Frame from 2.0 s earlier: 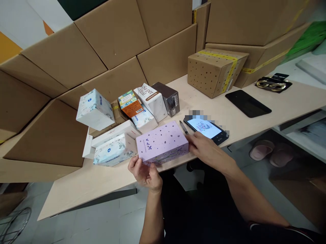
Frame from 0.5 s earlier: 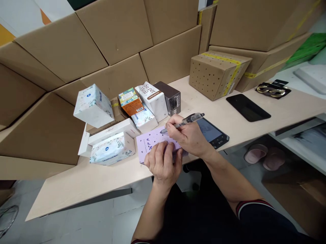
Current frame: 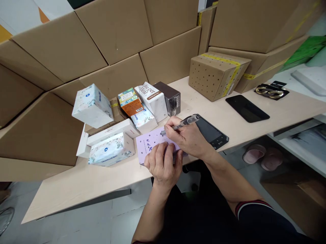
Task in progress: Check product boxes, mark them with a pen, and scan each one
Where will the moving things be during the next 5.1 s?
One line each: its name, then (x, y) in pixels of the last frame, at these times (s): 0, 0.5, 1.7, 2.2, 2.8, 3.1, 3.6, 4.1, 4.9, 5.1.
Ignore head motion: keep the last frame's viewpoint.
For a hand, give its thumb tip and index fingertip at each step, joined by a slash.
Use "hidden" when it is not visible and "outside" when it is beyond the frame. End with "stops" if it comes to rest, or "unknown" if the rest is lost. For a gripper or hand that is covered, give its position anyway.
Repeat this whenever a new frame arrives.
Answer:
purple patterned box: (157, 142) (157, 142) (163, 139) (162, 140) (149, 151) stops
black and clear pen: (181, 125) (183, 124) (192, 155) stops
rugged black handheld scanner: (210, 132) (210, 132) (202, 130) (203, 131) (193, 149) (188, 152) (186, 152) (186, 153) (215, 127) (212, 127)
left hand: (179, 149)/(172, 144) (179, 149)/(173, 144) (179, 147)/(174, 141) (178, 148)/(173, 142) (167, 153)/(178, 143) (166, 150)/(175, 150) (165, 150)/(171, 151) (164, 150)/(170, 152) (147, 186)/(151, 171) (137, 171)/(134, 159)
right hand: (166, 126)/(170, 133) (167, 124)/(171, 133) (198, 144)/(212, 122) (203, 142)/(217, 121) (196, 167)/(214, 139) (192, 170)/(208, 144) (190, 169)/(206, 145) (191, 169)/(208, 146) (211, 138)/(231, 119) (208, 137)/(223, 121)

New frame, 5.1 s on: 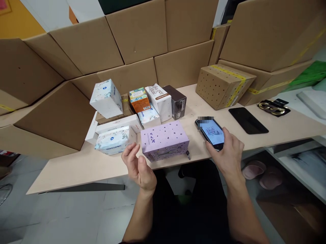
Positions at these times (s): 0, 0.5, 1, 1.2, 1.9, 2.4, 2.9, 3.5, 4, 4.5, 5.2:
purple patterned box: (165, 140) (165, 139) (164, 137) (217, 85) (199, 93) stops
black and clear pen: (188, 154) (188, 154) (188, 154) (188, 154) (188, 154) (188, 154) (188, 154) (188, 154) hidden hidden (186, 132)
dark brown 20% snack box: (177, 101) (177, 101) (177, 101) (177, 101) (177, 101) (174, 100) (187, 94) (160, 134) (160, 141) (162, 141) (164, 142)
left hand: (140, 157)/(139, 146) (145, 145)/(140, 133) (128, 156)/(126, 138) (146, 145)/(146, 135) (167, 148)/(167, 142) (167, 147)/(166, 143) (146, 144)/(144, 138) (134, 151)/(137, 141) (128, 155)/(134, 146) (144, 149)/(141, 144) (142, 145)/(139, 138)
right hand: (207, 141)/(223, 128) (194, 142)/(202, 121) (181, 154)/(181, 126) (217, 116)/(254, 86) (198, 100)/(212, 87) (174, 106)/(178, 93) (198, 114)/(217, 86) (179, 137)/(175, 116) (186, 149)/(177, 134) (191, 159)/(179, 149) (191, 140)/(188, 128)

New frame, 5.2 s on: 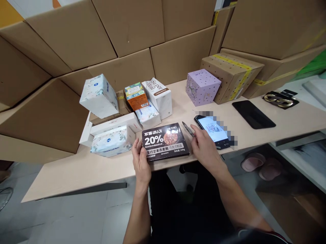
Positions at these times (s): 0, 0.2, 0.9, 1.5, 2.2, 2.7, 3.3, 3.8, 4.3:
black and clear pen: (190, 130) (191, 133) (204, 134) (209, 145) (222, 116) (195, 113) (191, 114) (213, 112) (191, 125)
left hand: (142, 147)/(138, 138) (143, 147)/(140, 138) (155, 153)/(138, 140) (157, 155)/(137, 141) (153, 155)/(138, 143) (149, 157)/(140, 144) stops
right hand: (194, 138)/(190, 125) (192, 136)/(188, 129) (195, 137)/(189, 131) (210, 138)/(202, 134) (190, 114)/(185, 115) (174, 119)/(174, 129) (171, 121)/(171, 128) (187, 112)/(183, 116) (192, 136)/(190, 130)

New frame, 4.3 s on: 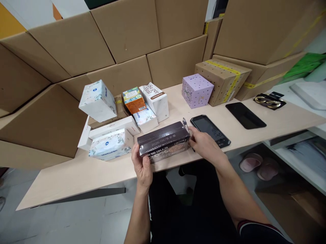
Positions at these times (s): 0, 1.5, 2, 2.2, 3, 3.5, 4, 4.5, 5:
black and clear pen: (186, 127) (184, 137) stops
rugged black handheld scanner: (210, 131) hidden (194, 150) (192, 151) (187, 154) (188, 155) (213, 131) (209, 131) (200, 137)
dark brown 20% snack box: (164, 142) (153, 150) (153, 150) (153, 150) (153, 150) (153, 150) (153, 150) (153, 150) (163, 144)
left hand: (145, 157)/(137, 145) (174, 168)/(186, 155) (175, 147)/(189, 146) (174, 146)/(186, 147) (171, 147)/(177, 146) (170, 147)/(178, 146) (160, 171)/(173, 156) (134, 167)/(135, 157) (134, 154)/(134, 146)

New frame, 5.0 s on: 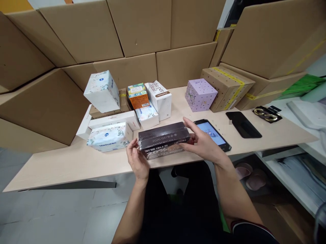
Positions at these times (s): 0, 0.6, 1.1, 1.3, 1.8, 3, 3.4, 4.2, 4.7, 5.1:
dark brown 20% snack box: (164, 140) (197, 88) (184, 93) (184, 93) (188, 93) stops
white Super Meal box: (160, 99) (160, 99) (160, 99) (160, 99) (160, 99) (162, 143) (163, 143) (159, 138) (152, 140) (153, 140)
left hand: (133, 147)/(134, 140) (132, 148)/(135, 141) (134, 147)/(139, 141) (134, 147)/(140, 141) (135, 147)/(141, 141) (122, 157)/(131, 150) (132, 149)/(134, 140) (138, 152)/(130, 136) (145, 158)/(131, 140) (144, 158)/(137, 146)
right hand: (181, 143)/(183, 118) (203, 100)/(225, 82) (179, 96)/(194, 87) (177, 97)/(192, 85) (161, 101)/(169, 89) (189, 153)/(180, 139) (187, 157)/(186, 141) (184, 152)/(184, 138) (187, 150)/(179, 143) (185, 138)/(187, 141)

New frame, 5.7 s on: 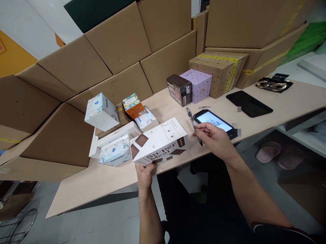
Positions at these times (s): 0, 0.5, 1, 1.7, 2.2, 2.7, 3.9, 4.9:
black and clear pen: (194, 125) (234, 106) (192, 106) (181, 111) (207, 104) (190, 124) (198, 138) hidden
rugged black handheld scanner: (215, 123) (215, 123) (215, 123) (215, 123) (215, 123) (215, 123) (222, 123) (203, 135)
left hand: (154, 163)/(148, 152) (160, 161)/(153, 153) (160, 161)/(152, 149) (160, 161)/(155, 153) (160, 161)/(154, 151) (159, 161)/(152, 151) (181, 176)/(193, 167) (183, 137)/(199, 131)
right hand: (195, 130)/(195, 130) (213, 108)/(208, 111) (169, 116)/(172, 126) (164, 122)/(167, 131) (182, 106)/(180, 117) (192, 133)/(192, 129) (217, 137)/(235, 113) (206, 153)/(218, 121)

